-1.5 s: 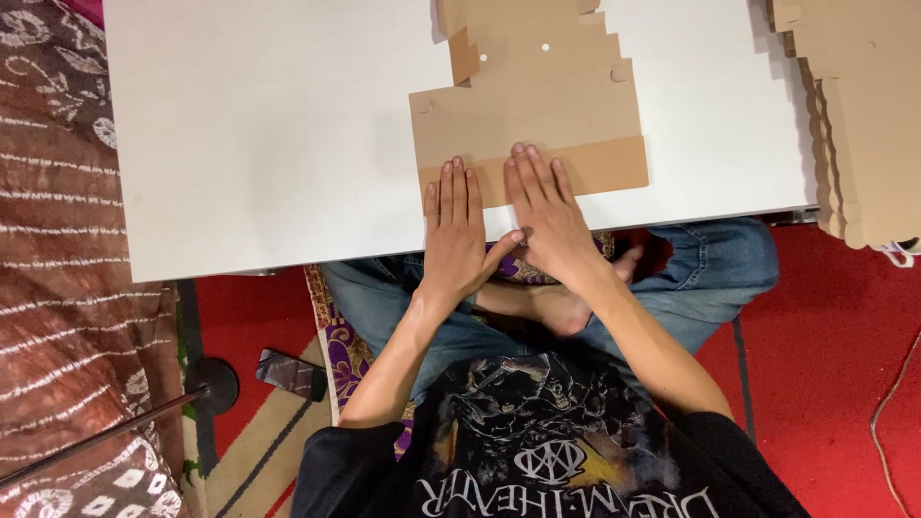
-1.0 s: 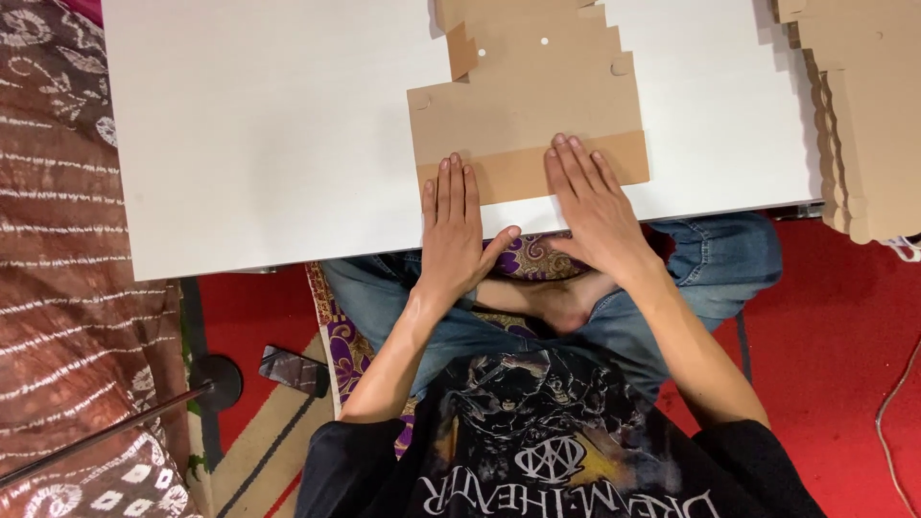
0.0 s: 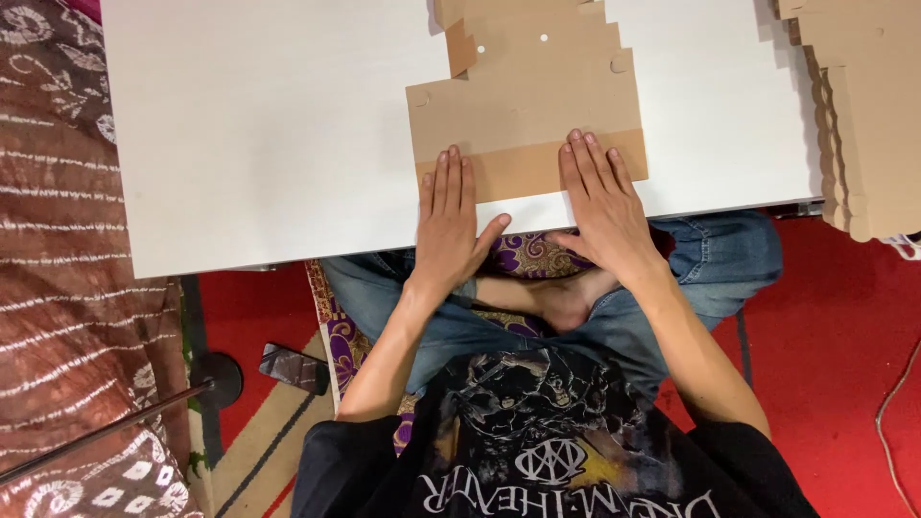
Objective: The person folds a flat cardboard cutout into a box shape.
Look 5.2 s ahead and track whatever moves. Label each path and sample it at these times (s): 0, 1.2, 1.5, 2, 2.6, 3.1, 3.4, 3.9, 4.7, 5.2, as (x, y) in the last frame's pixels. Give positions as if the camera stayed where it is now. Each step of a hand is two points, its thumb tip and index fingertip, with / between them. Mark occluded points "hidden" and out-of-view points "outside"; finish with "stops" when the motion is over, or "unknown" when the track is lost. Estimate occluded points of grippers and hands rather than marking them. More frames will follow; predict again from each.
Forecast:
left hand: (512, 217)/(469, 161) (571, 233)/(525, 167) (530, 224)/(489, 165) (569, 224)/(521, 161) (528, 218)/(473, 164) (509, 214)/(458, 164) (533, 218)/(477, 163) (520, 230)/(478, 174) (527, 235)/(488, 178) (524, 239)/(491, 181)
right hand: (551, 239)/(561, 148) (537, 241)/(530, 155) (564, 241)/(568, 149) (536, 237)/(525, 159) (558, 241)/(571, 150) (568, 237)/(589, 148) (553, 241)/(563, 148) (568, 241)/(583, 150) (554, 253)/(560, 163) (570, 249)/(581, 158)

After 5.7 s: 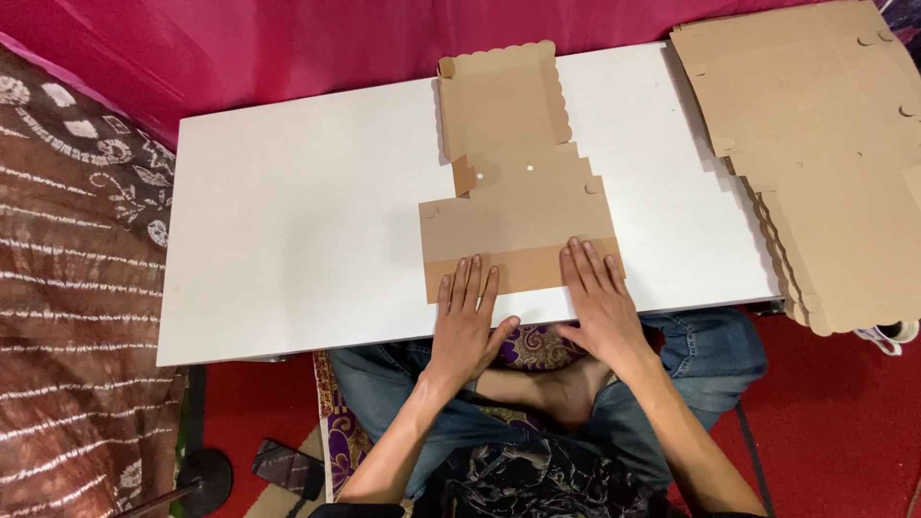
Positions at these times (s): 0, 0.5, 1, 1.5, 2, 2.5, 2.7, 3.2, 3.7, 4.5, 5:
left hand: (520, 318)/(497, 269) (528, 309)/(500, 260) (524, 309)/(486, 259) (525, 306)/(486, 259) (564, 307)/(533, 256) (515, 313)/(488, 264) (514, 313)/(488, 264) (629, 309)/(592, 247) (527, 303)/(490, 254) (494, 332)/(476, 259) (566, 315)/(523, 257)
right hand: (561, 330)/(562, 250) (545, 332)/(542, 252) (523, 332)/(516, 249) (561, 325)/(561, 245) (562, 322)/(557, 244) (510, 330)/(497, 258) (531, 337)/(527, 255) (550, 332)/(552, 254) (549, 327)/(555, 248) (526, 336)/(511, 255) (554, 325)/(555, 248)

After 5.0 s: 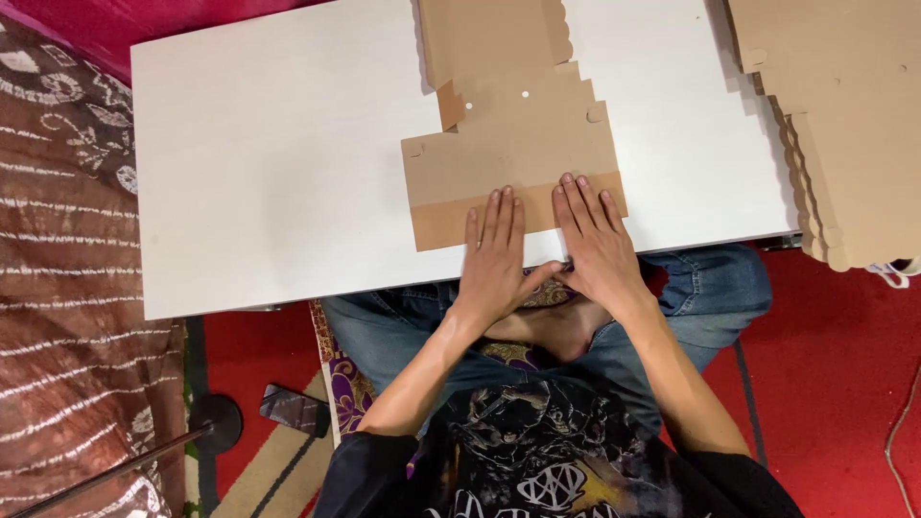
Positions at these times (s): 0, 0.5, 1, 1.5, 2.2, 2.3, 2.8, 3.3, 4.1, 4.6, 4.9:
left hand: (567, 264)/(521, 201) (548, 262)/(515, 204) (514, 267)/(469, 207) (511, 263)/(470, 207) (560, 254)/(526, 198) (542, 254)/(507, 198) (512, 257)/(478, 200) (515, 254)/(476, 199) (532, 251)/(490, 195) (525, 254)/(481, 197) (521, 252)/(479, 196)
right hand: (553, 273)/(556, 190) (555, 274)/(553, 189) (520, 292)/(497, 205) (534, 282)/(523, 197) (548, 274)/(544, 193) (549, 277)/(543, 194) (513, 281)/(489, 203) (544, 277)/(544, 189) (548, 277)/(545, 189) (505, 274)/(481, 201) (537, 281)/(531, 193)

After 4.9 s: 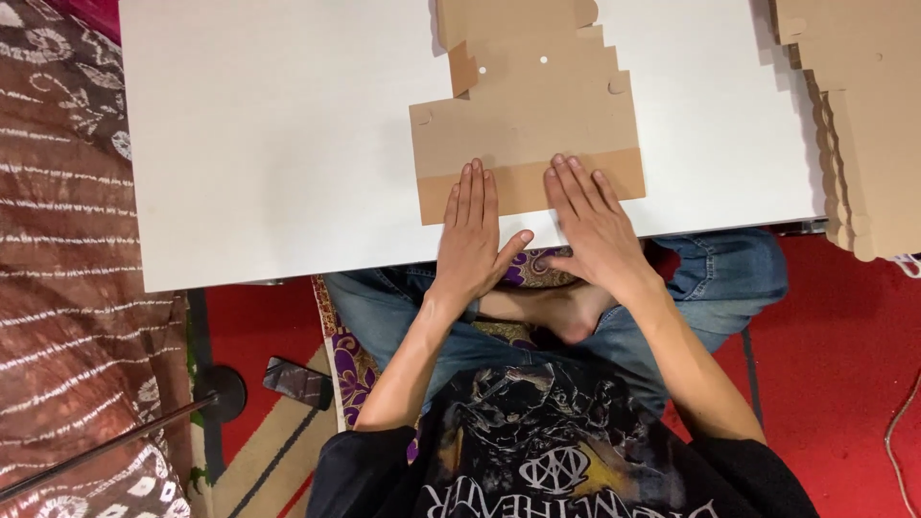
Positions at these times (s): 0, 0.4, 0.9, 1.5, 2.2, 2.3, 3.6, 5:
left hand: (533, 234)/(490, 174) (588, 231)/(549, 162) (547, 237)/(506, 176) (525, 240)/(484, 180) (636, 228)/(597, 159) (603, 231)/(564, 164) (612, 234)/(572, 164) (536, 255)/(482, 171)
right hand: (547, 265)/(545, 173) (548, 260)/(558, 172) (556, 259)/(558, 170) (510, 260)/(500, 180) (558, 257)/(564, 171) (557, 253)/(568, 167) (558, 254)/(567, 170) (560, 260)/(556, 166)

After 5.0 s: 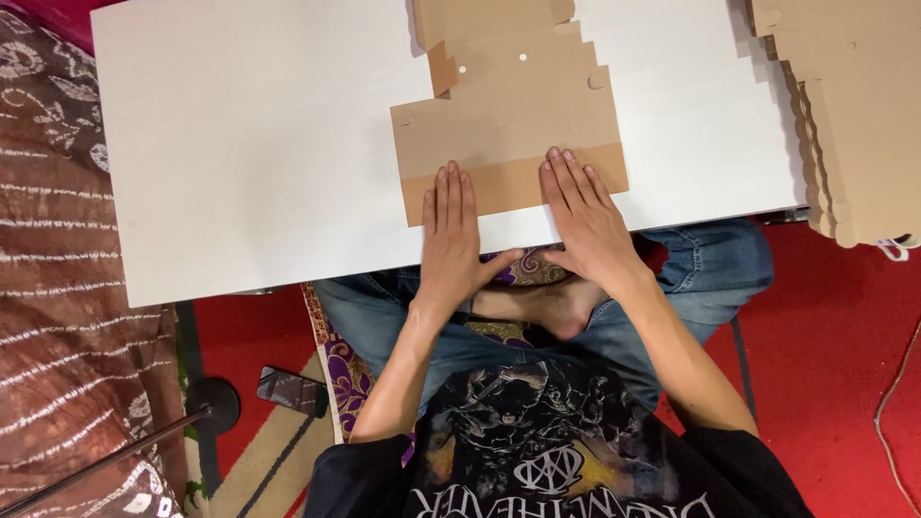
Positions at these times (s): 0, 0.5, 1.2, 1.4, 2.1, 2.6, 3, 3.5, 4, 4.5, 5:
left hand: (525, 254)/(468, 173) (598, 226)/(557, 155) (496, 264)/(461, 187) (493, 262)/(461, 186) (584, 249)/(539, 179) (498, 268)/(460, 203) (499, 269)/(457, 202) (537, 258)/(484, 194) (565, 236)/(525, 172) (507, 240)/(462, 180) (508, 234)/(460, 179)
right hand: (549, 258)/(542, 165) (541, 251)/(537, 173) (508, 264)/(479, 183) (514, 271)/(476, 187) (556, 251)/(549, 173) (543, 261)/(550, 172) (493, 272)/(459, 194) (550, 256)/(552, 165) (548, 250)/(549, 168) (488, 265)/(481, 177) (541, 259)/(551, 166)

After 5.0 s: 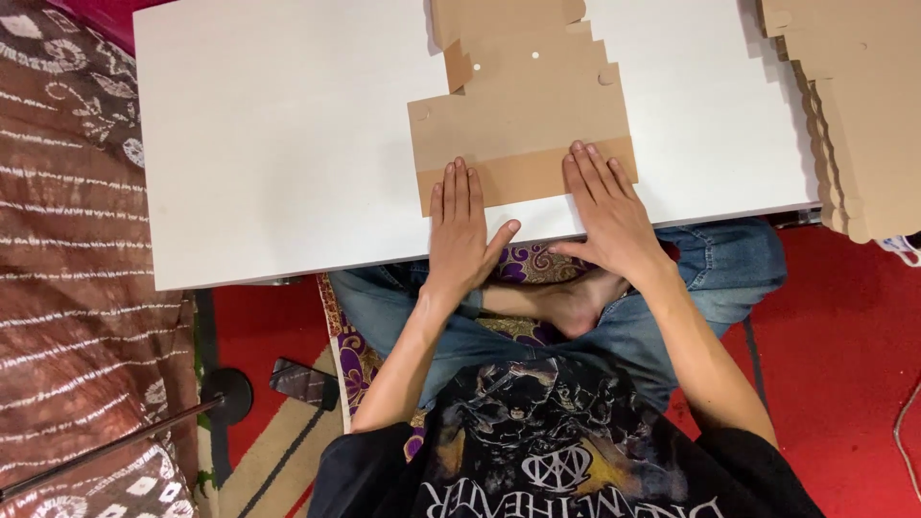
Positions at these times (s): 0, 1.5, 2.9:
left hand: (521, 223)/(475, 171) (502, 255)/(467, 179) (509, 260)/(473, 180)
right hand: (553, 251)/(565, 158) (515, 256)/(485, 173) (529, 254)/(540, 167)

